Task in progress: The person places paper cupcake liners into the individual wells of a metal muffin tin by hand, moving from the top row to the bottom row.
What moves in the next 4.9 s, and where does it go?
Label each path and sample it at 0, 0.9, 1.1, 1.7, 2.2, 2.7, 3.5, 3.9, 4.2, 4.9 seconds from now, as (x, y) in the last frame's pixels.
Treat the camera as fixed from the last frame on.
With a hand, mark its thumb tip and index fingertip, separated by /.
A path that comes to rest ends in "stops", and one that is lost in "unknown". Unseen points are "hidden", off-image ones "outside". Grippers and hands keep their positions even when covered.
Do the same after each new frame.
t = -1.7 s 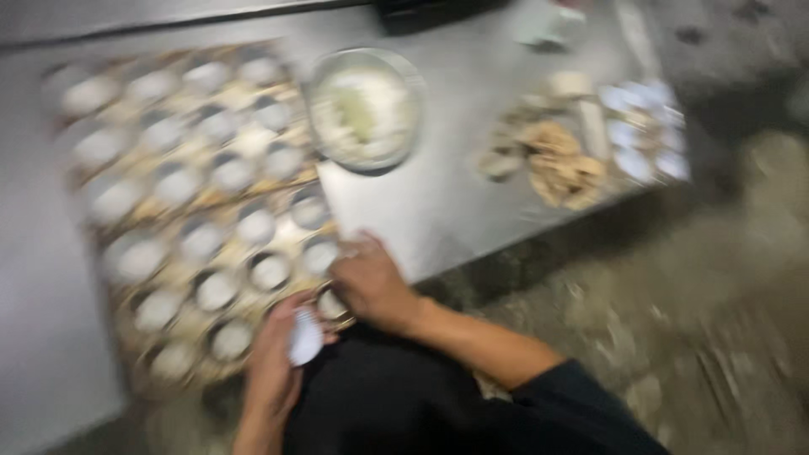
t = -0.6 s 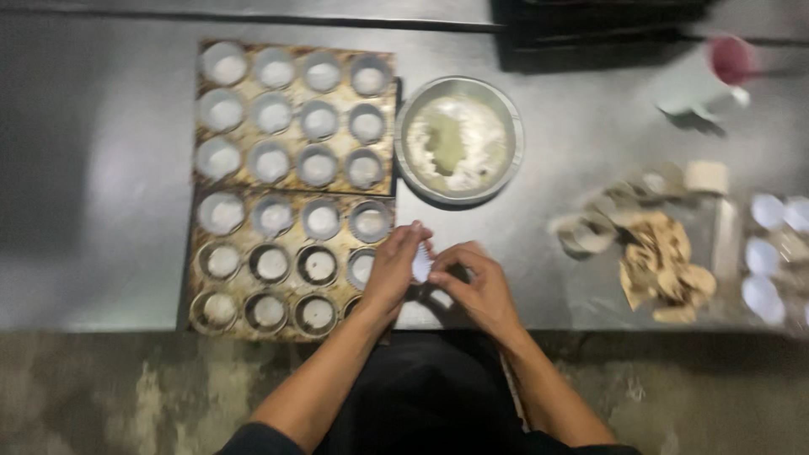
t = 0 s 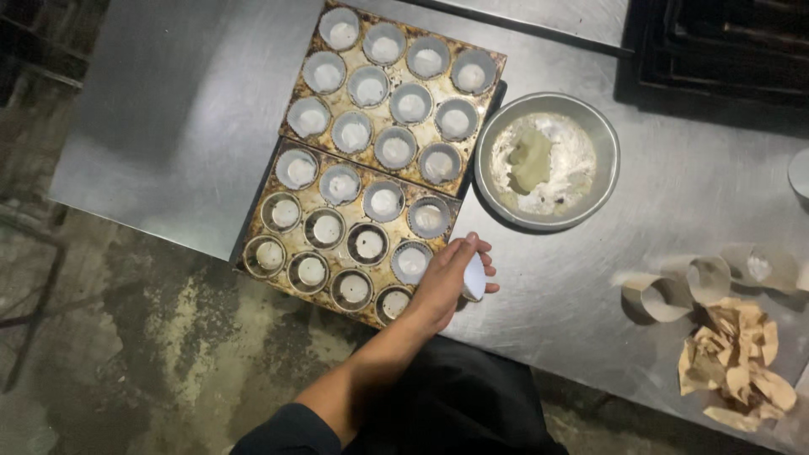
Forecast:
stack of white paper liners: (473, 277) (469, 288) (490, 269) (514, 250) (423, 346) (346, 372) (419, 305) (461, 272) (485, 252) (399, 354)
white paper cupcake liner: hidden hidden hidden (573, 145) (433, 248) (384, 277) (395, 256) stops
white paper cupcake liner: hidden hidden hidden hidden hidden hidden hidden (480, 265) (595, 155) (376, 239)
left hand: (471, 236)/(488, 248) (488, 256)/(490, 257) (498, 239)/(504, 238) (523, 217)/(506, 202) (440, 329)/(444, 309) (360, 354)/(373, 339) (422, 274)/(435, 272) (466, 233)/(477, 235) (489, 218)/(493, 214) (417, 334)/(420, 319)
right hand: (499, 297)/(518, 277) (465, 296)/(474, 296) (490, 286)/(493, 281) (576, 152)/(581, 141) (442, 272)/(429, 261) (396, 301)/(385, 286) (406, 327)/(411, 322) (494, 279)/(497, 277) (594, 162)/(601, 158) (395, 261)/(378, 255)

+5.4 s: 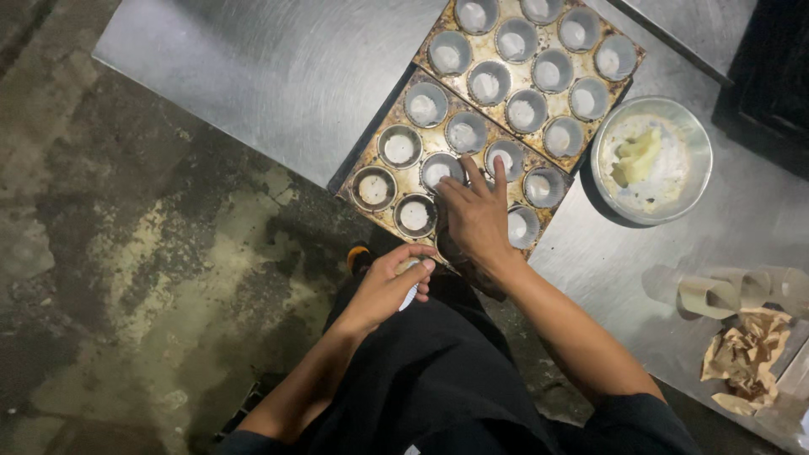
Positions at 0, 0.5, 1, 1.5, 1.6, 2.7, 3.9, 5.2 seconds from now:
stack of white paper liners: (407, 287) (446, 252) (583, 222) (596, 193) (609, 199) (395, 295) (600, 182) (489, 275)
white paper cupcake liner: (441, 173) (440, 142) stops
white paper cupcake liner: hidden hidden hidden (716, 106) (699, 108) (412, 150) (458, 111) (458, 111)
left hand: (430, 265)/(438, 254) (445, 218)/(461, 215) (599, 183)/(591, 199) (623, 155)/(607, 151) (646, 160)/(624, 154) (408, 259)/(417, 254) (627, 163)/(609, 157) (513, 259)/(510, 248)
right hand: (453, 199)/(440, 184) (471, 248)/(490, 244) (570, 242)/(590, 235) (726, 113)/(728, 105) (702, 121)/(712, 108) (422, 176)/(408, 163) (593, 208)/(601, 205) (555, 213)/(554, 195)

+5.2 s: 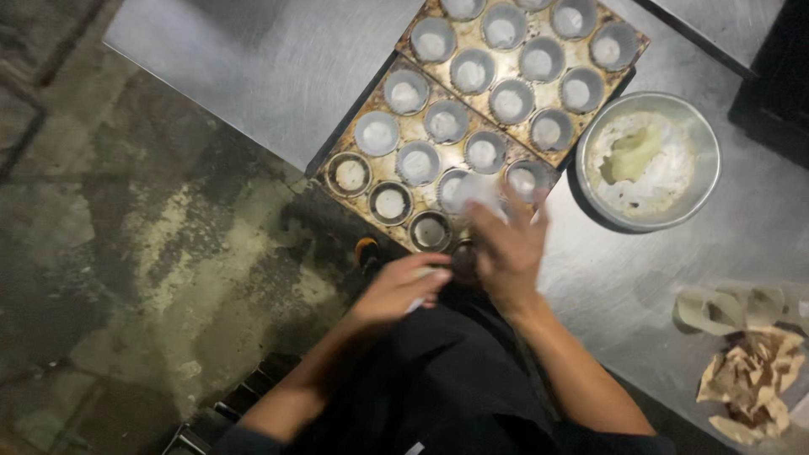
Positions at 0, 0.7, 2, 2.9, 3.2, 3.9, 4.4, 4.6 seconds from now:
stack of white paper liners: (421, 291) (363, 292) (589, 206) (584, 217) (600, 209) (594, 202) (580, 211) (574, 213)
white paper cupcake liner: (478, 196) (436, 248) (442, 198) stops
white paper cupcake liner: hidden hidden hidden hidden hidden hidden (588, 205) (666, 159)
left hand: (442, 275)/(448, 264) (385, 277)/(396, 267) (575, 174)/(583, 185) (587, 174)/(595, 189) (586, 172)/(597, 188) (601, 168)/(596, 181) (599, 168)/(594, 176) (592, 174)/(581, 176)
right hand: (481, 229)/(473, 211) (441, 277)/(428, 257) (600, 236)/(613, 205) (658, 291)/(659, 238) (622, 255)/(630, 216) (589, 219)/(602, 215) (620, 212)/(620, 206) (706, 168)/(702, 166)

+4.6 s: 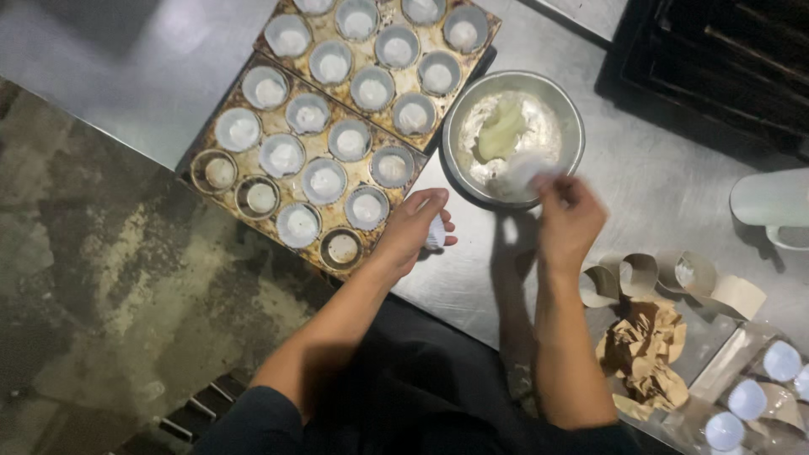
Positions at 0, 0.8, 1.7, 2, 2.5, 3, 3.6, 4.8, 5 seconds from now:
stack of white paper liners: (435, 231) (318, 353) (274, 343) (288, 311) (368, 283) (429, 243) (471, 215) (350, 336) (351, 326)
white paper cupcake liner: (531, 172) (374, 249) stops
white paper cupcake liner: hidden hidden hidden hidden hidden (525, 185) (557, 142) (300, 213) (294, 204)
left hand: (442, 194)/(445, 194) (336, 333)/(348, 317) (282, 315)/(303, 305) (304, 273)/(324, 269) (382, 270)/(390, 261) (437, 209)/(442, 208) (491, 194)/(477, 174) (363, 327)/(373, 302) (363, 317)/(371, 294)
right hand: (542, 184)/(542, 181) (353, 282)/(346, 271) (342, 291)/(344, 284) (283, 350)/(294, 330) (357, 312)/(369, 307) (532, 199)/(533, 197) (552, 154)/(558, 148) (339, 229)/(327, 219) (326, 230)/(314, 213)

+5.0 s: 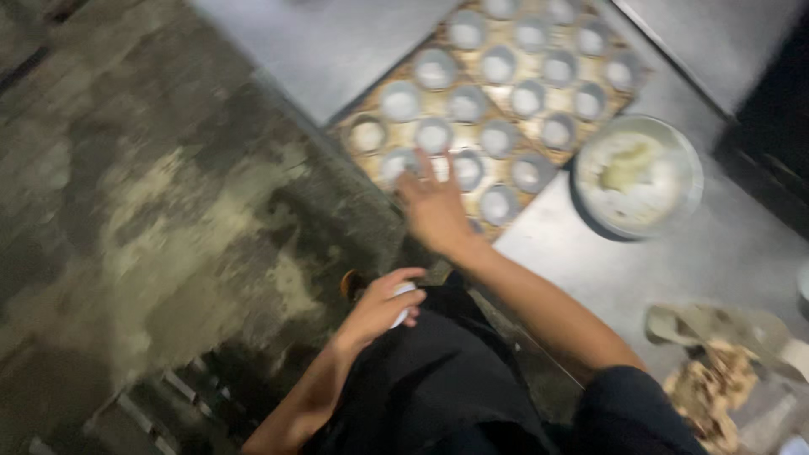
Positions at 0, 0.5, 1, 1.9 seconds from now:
stack of white paper liners: (402, 303) (422, 302) (434, 292) (357, 307)
white paper cupcake liner: hidden (667, 143) (679, 151) (397, 172)
white paper cupcake liner: (399, 167) (444, 152) (444, 152) hidden
left hand: (420, 296)/(423, 275) (440, 285)/(437, 269) (446, 275)/(442, 261) (372, 289)/(378, 276)
right hand: (406, 202)/(399, 181) (657, 140)/(659, 154) (672, 162)/(690, 154) (401, 197)/(392, 185)

